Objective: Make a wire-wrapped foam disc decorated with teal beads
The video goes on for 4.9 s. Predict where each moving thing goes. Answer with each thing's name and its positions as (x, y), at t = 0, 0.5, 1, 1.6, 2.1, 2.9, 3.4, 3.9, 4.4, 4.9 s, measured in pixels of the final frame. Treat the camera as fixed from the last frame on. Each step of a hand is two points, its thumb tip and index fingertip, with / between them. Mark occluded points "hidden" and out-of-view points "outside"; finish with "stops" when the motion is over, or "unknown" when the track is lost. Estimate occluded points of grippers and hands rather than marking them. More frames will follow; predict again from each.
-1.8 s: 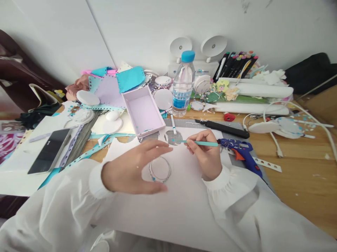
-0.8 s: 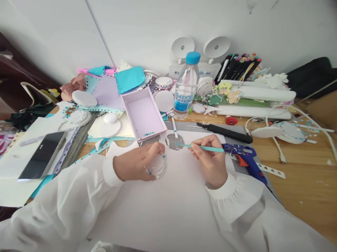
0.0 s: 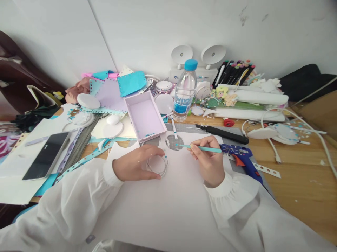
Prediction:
wire-wrapped white foam disc: (157, 164) (158, 156) stops
teal tweezers: (201, 148) (214, 165) (166, 209) (153, 193) (151, 191) (152, 191) (151, 190) (157, 208) (168, 193) (184, 183)
blue hot glue gun: (242, 157) (242, 157) (242, 157) (240, 158) (238, 159) (211, 168) (212, 169) (246, 159) stops
small teal bead: (178, 146) (182, 153) (156, 186) (166, 174) (166, 168) (167, 171) (167, 170) (169, 179) (170, 162) (168, 156)
left hand: (160, 179)/(165, 156) (153, 181)/(161, 139) (171, 202)/(160, 227) (164, 185)/(150, 191) (161, 179)/(152, 189) (161, 183)/(148, 184) (161, 182)/(148, 184) (166, 192)/(153, 207) (171, 173)/(159, 188) (168, 162)/(168, 183)
right hand: (193, 145)/(202, 147) (204, 161)/(218, 165) (166, 243)/outside unknown

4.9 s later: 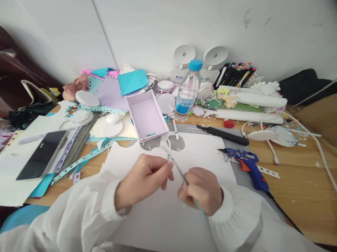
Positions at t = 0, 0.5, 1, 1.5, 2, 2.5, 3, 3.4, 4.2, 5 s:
wire-wrapped white foam disc: (159, 153) (160, 158) (159, 156) (160, 158) (160, 158) (158, 156) (160, 160) stops
teal tweezers: (187, 184) (198, 161) (189, 163) (187, 168) (189, 170) (202, 155) (204, 170) (202, 171) (198, 169) (194, 165)
left hand: (171, 163)/(171, 185) (160, 170)/(173, 147) (160, 168)/(166, 139) (161, 172)/(167, 137) (162, 172)/(168, 139) (156, 169)/(164, 134) (156, 178)/(165, 137) (160, 179)/(166, 139) (161, 178)/(166, 144) (163, 174)/(166, 145)
right hand: (183, 180)/(196, 189) (194, 157)/(203, 161) (183, 160)/(192, 163) (181, 169)/(189, 169) (182, 171)/(190, 170) (201, 150)/(201, 153) (195, 164)/(203, 167) (194, 165)/(202, 169) (188, 164)/(196, 169) (185, 161)/(193, 165)

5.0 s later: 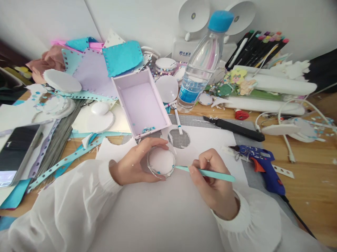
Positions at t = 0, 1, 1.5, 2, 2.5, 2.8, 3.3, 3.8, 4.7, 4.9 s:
wire-wrapped white foam disc: (161, 161) (160, 166) (157, 163) (158, 179) stops
teal tweezers: (204, 173) (214, 174) (226, 160) (201, 153) (197, 156) (199, 159) (197, 162) (200, 164) (204, 157) (211, 161)
small teal bead: (173, 166) (175, 171) (169, 171) (166, 187) stops
small teal bead: (171, 154) (171, 154) (171, 154) (171, 154) (171, 153) (168, 157) (167, 161) (167, 161) (172, 157) (174, 145)
left hand: (164, 180)/(167, 145) (164, 188)/(163, 149) (157, 185)/(166, 143) (143, 172)/(162, 137) (152, 146)/(158, 156) (161, 157)/(163, 161) (163, 163)/(169, 163) (164, 164)/(170, 164) (163, 163)/(169, 164) (161, 161)/(171, 160)
right hand: (192, 166)/(203, 172) (205, 166)/(216, 173) (214, 153)/(221, 155) (190, 151)/(191, 153) (188, 156)/(191, 159) (194, 158)/(198, 160) (190, 162)/(194, 163) (190, 163)/(195, 164) (198, 156)/(204, 159) (199, 156)/(204, 158)

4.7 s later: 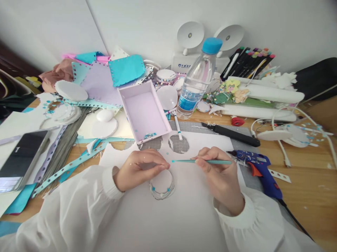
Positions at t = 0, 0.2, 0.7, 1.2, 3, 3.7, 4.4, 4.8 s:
teal tweezers: (203, 162) (208, 165) (161, 181) (128, 178) (144, 189) (148, 188) stops
blue hot glue gun: (258, 166) (258, 166) (258, 166) (258, 166) (313, 160) (217, 159) (212, 161) (211, 160)
small teal bead: (173, 161) (175, 150) (151, 148) (141, 143) (161, 160) (165, 162) stops
left hand: (164, 167)/(170, 168) (163, 165)/(172, 165) (157, 161)/(161, 175) (142, 152)/(134, 174) (160, 175)/(149, 191) (163, 176)/(152, 190) stops
right hand: (197, 160)/(202, 163) (198, 160)/(202, 162) (164, 182)/(157, 182) (173, 198)/(172, 202) (277, 168)/(319, 168) (206, 166)/(214, 163) (203, 167)/(210, 162) (204, 165)/(211, 159)

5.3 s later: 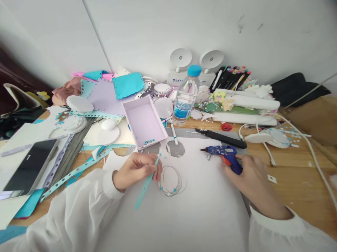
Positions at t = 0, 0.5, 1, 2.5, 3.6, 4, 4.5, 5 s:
wire-wrapped white foam disc: (170, 180) (170, 180) (171, 179) (167, 173) (166, 177) (168, 177) (166, 175) (166, 172)
teal tweezers: (147, 182) (177, 195) (219, 165) (206, 172) (203, 174) (203, 174) (209, 163) (205, 158)
small teal bead: (175, 190) hidden hidden (174, 180) (174, 182) (175, 183) (172, 182) (171, 179)
small teal bead: (160, 155) (172, 154) (191, 150) (177, 171) (177, 174) (178, 174) (176, 176) (174, 173)
left hand: (160, 166)/(153, 182) (179, 168)/(171, 187) (173, 199)/(173, 194) (165, 183)/(158, 186) (162, 185)/(156, 191) (164, 184)/(155, 192) (159, 185)/(160, 190) (159, 192)/(168, 177)
right hand: (223, 162)/(233, 158) (178, 186)/(170, 192) (210, 159)/(222, 162) (197, 168)/(208, 169) (193, 170)/(205, 172) (194, 169)/(205, 172) (202, 158)/(211, 163) (199, 154)/(207, 158)

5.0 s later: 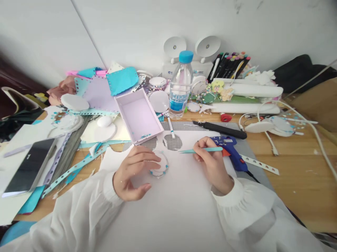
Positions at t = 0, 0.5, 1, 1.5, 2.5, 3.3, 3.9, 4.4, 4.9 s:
wire-wrapped white foam disc: (159, 165) (158, 166) (157, 178) stops
teal tweezers: (201, 150) (201, 153) (183, 154) (187, 154) (188, 162) (199, 152) (146, 170) (140, 182) (142, 186)
small teal bead: (164, 172) (165, 174) (162, 185) stops
small teal bead: (167, 166) (168, 168) (166, 179) stops
small pale teal bead: hidden hidden hidden (162, 149) (159, 159) (168, 143) (141, 141) (149, 154) (155, 161)
left hand: (152, 185)/(161, 170) (160, 183)/(162, 149) (158, 197)/(164, 156) (145, 153)/(153, 156) (158, 162)/(161, 164) (154, 158)/(160, 161) (144, 152)/(148, 167) (149, 162)/(146, 180) (153, 167)/(145, 182)
right hand: (194, 146)/(203, 150) (193, 150)/(199, 152) (179, 154)/(178, 156) (181, 155)/(183, 157) (184, 162)/(185, 161) (192, 154)/(194, 155) (173, 169)/(160, 168) (216, 154)/(230, 151) unknown

